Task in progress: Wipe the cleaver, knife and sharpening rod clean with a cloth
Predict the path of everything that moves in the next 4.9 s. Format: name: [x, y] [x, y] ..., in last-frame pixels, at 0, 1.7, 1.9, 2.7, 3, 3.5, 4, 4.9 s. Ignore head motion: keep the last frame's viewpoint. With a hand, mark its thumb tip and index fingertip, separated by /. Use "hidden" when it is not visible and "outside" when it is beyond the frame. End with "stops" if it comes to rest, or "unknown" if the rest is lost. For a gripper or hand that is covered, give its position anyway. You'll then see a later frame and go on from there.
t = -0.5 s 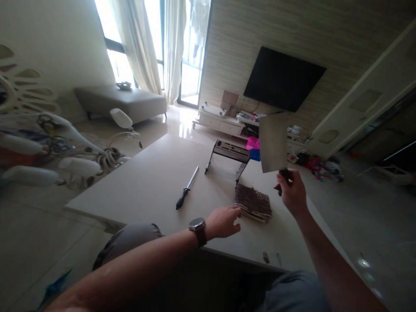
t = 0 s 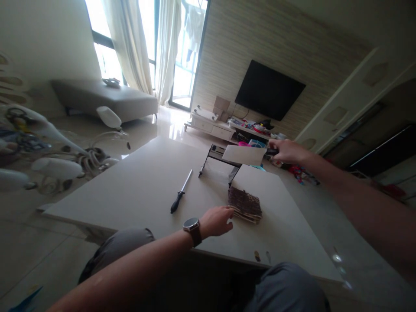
steel cleaver with dark handle: [248, 155] [246, 148] [245, 148] [237, 151] [228, 160] stops
sharpening rod with black handle: [181, 192] [182, 190] [182, 188] [182, 180] [183, 177] [185, 174] [186, 169] [203, 154]
left hand: [230, 225]/[232, 221] [181, 205]/[180, 204] unknown
right hand: [272, 158]/[269, 150] [262, 148]/[264, 145] [262, 148]/[264, 144] [246, 146]/[248, 140] [241, 152]/[242, 146] [240, 156]/[238, 150] [238, 157]/[237, 152] [194, 172]/[196, 175]

